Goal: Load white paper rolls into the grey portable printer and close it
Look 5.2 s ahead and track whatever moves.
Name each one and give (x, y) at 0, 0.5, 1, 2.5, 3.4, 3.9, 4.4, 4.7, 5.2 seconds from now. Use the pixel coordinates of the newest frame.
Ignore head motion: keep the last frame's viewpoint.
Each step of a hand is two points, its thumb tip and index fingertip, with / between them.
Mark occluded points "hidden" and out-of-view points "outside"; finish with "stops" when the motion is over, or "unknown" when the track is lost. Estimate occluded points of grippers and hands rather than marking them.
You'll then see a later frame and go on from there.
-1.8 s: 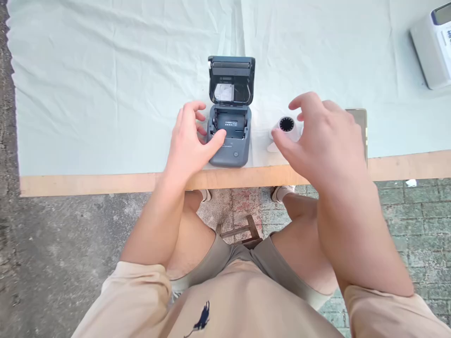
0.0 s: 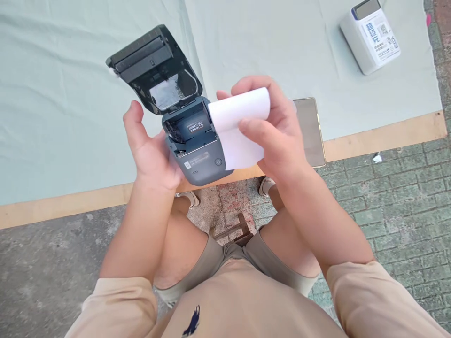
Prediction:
grey portable printer: (189, 130) (193, 132) (216, 146) (195, 126) (208, 149) (205, 135) (206, 129) stops
white paper roll with wide black core: (240, 109) (283, 71) (217, 133) (199, 126) (217, 168) (210, 163) (215, 156) (219, 155) (215, 148)
left hand: (143, 97)/(198, 97) (148, 103)/(197, 109) (188, 123)/(206, 122) (183, 123)/(178, 116) (175, 119)/(191, 121) (186, 129)/(197, 126) (174, 125)/(188, 133) (175, 120)/(193, 128) (182, 121)/(197, 128)
right hand: (239, 123)/(234, 98) (277, 95)/(279, 68) (237, 135)/(210, 132) (231, 134)/(213, 131) (220, 127)/(214, 109) (212, 135)/(218, 92) (223, 130)/(217, 83) (227, 137)/(220, 84) (230, 132)/(232, 93)

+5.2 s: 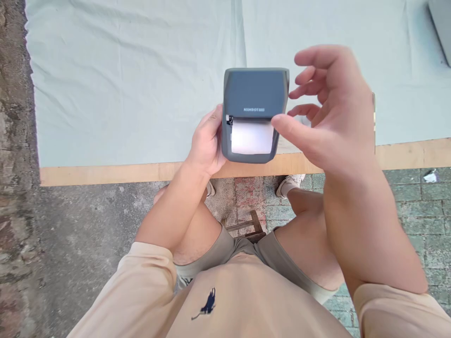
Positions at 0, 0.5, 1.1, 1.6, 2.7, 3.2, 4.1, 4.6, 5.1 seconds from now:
grey portable printer: (254, 115) (265, 114) (253, 111) (242, 99) (245, 101) (251, 106) (238, 98) (250, 113) (242, 115)
white paper roll with wide black core: (252, 135) (267, 120) (357, 59) (376, 10) (299, 75) stops
white paper roll with narrow core: (340, 103) (340, 103) (340, 103) (340, 103) (332, 92) (261, 105) (234, 110) (248, 130) (242, 139)
left hand: (225, 103)/(241, 112) (243, 110)/(258, 117) (226, 106)/(244, 113) (214, 96)/(231, 106) (218, 98)/(233, 110) (237, 106)/(247, 109) (236, 116)/(235, 105) (248, 131)/(245, 108) (233, 108)/(237, 101)
right hand: (279, 116)/(293, 71) (283, 114)/(278, 110) (357, 84)/(333, 32) (348, 51)/outside (324, 104)/(348, 80) (275, 114)/(259, 99) (237, 128)/(245, 139) (281, 79)/(273, 45) (248, 115)/(266, 72)

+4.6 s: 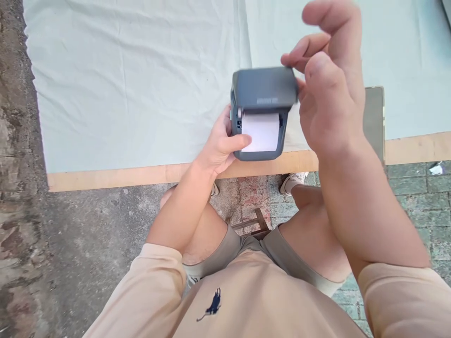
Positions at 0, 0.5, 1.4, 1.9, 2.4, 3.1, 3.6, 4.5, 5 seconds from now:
grey portable printer: (261, 113) (251, 114) (263, 107) (266, 116) (253, 102) (255, 103) (253, 103) (260, 105) (265, 118)
white paper roll with wide black core: (311, 72) (311, 72) (311, 72) (311, 72) (311, 72) (306, 84) hidden (261, 117) (269, 142)
white paper roll with narrow core: (260, 130) (252, 140) (262, 124) (271, 129) (408, 31) (325, 89) stops
left hand: (259, 130)/(253, 108) (243, 108)/(245, 100) (242, 110)/(255, 111) (254, 124)/(259, 115) (229, 105)/(243, 110) (231, 107)/(253, 102) (233, 106)/(245, 110) (256, 125)/(254, 106) (265, 131)/(259, 106)
right hand: (294, 77)/(285, 42) (259, 115)/(275, 69) (301, 75)/(288, 85) (280, 131)/(266, 112) (424, 20)/(372, 14) (308, 102)/(311, 64) (347, 74)/(351, 27) (290, 100)/(287, 97) (273, 106)/(274, 74)

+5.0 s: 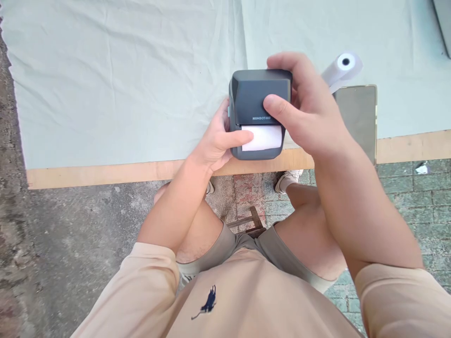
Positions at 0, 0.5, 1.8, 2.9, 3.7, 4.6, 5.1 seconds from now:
grey portable printer: (259, 113) (257, 111) (253, 105) (223, 89) (237, 91) (246, 95) (260, 104)
white paper roll with wide black core: (261, 137) (259, 134) (276, 87) (288, 89) stops
white paper roll with narrow core: (339, 70) (339, 70) (339, 70) (339, 70) (356, 30) (248, 104) (258, 124)
left hand: (258, 126)/(253, 100) (228, 100)/(248, 100) (239, 103)/(249, 103) (205, 86)/(218, 90) (221, 90)/(232, 91) (244, 106)/(242, 97) (254, 129)/(254, 101)
right hand: (267, 100)/(268, 65) (264, 96)/(277, 65) (282, 108)/(265, 86) (293, 102)/(295, 56) (328, 76)/(342, 16) (250, 118)/(249, 127) unknown

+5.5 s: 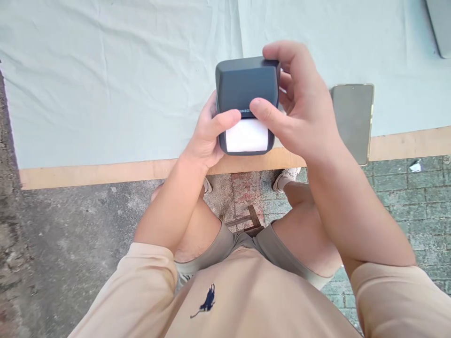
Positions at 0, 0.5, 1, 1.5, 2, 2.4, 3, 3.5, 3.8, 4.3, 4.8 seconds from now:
grey portable printer: (247, 105) (249, 103) (254, 99) (260, 106) (248, 97) (242, 93) (243, 93) (244, 91) (246, 92) (240, 90) (237, 97)
white paper roll with wide black core: (284, 86) (284, 86) (284, 86) (284, 86) (284, 86) (284, 86) (284, 86) (284, 86) (284, 86) (279, 74) (240, 92)
white paper roll with narrow core: (247, 135) (248, 131) (253, 107) (264, 123) (302, 90) (344, 53) (331, 65) stops
smartphone in clear case: (352, 120) (352, 120) (352, 120) (352, 120) (352, 120) (352, 120) (348, 125) (377, 83) stops
left hand: (241, 107)/(244, 91) (222, 92)/(240, 98) (225, 90)/(242, 99) (251, 109)/(257, 100) (230, 98)/(246, 97) (223, 92)/(240, 91) (224, 92)/(241, 90) (226, 90)/(241, 88) (227, 92)/(243, 87) (220, 89)/(235, 86) (228, 95)/(233, 91)
right hand: (255, 107)/(258, 61) (263, 100)/(270, 60) (289, 76)/(311, 69) (270, 126)/(261, 110) unknown

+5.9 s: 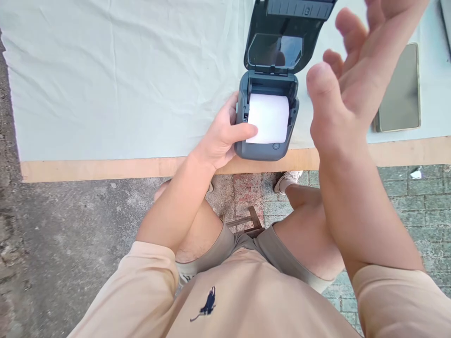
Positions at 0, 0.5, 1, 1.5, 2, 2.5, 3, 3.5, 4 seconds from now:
grey portable printer: (268, 100) (268, 113) (268, 105) (268, 102) (274, 104) (255, 98) (230, 86) (238, 85) (254, 91)
white paper roll with wide black core: (268, 114) (267, 136) (269, 125) (270, 107) (277, 119) (350, 45) (292, 96) (287, 99) (287, 99)
white paper roll with narrow core: (353, 67) (353, 67) (353, 67) (353, 67) (353, 67) (353, 67) (353, 67) (353, 67) (310, 60)
left hand: (260, 126)/(260, 98) (262, 107)/(262, 93) (242, 96)/(253, 93) (243, 96)/(255, 105) (263, 106)/(270, 93) (239, 92)/(247, 95) (212, 82)/(220, 90) (220, 82)/(229, 87) (239, 89)/(245, 90)
right hand: (315, 75)/outside (275, 105)/(282, 67) unknown

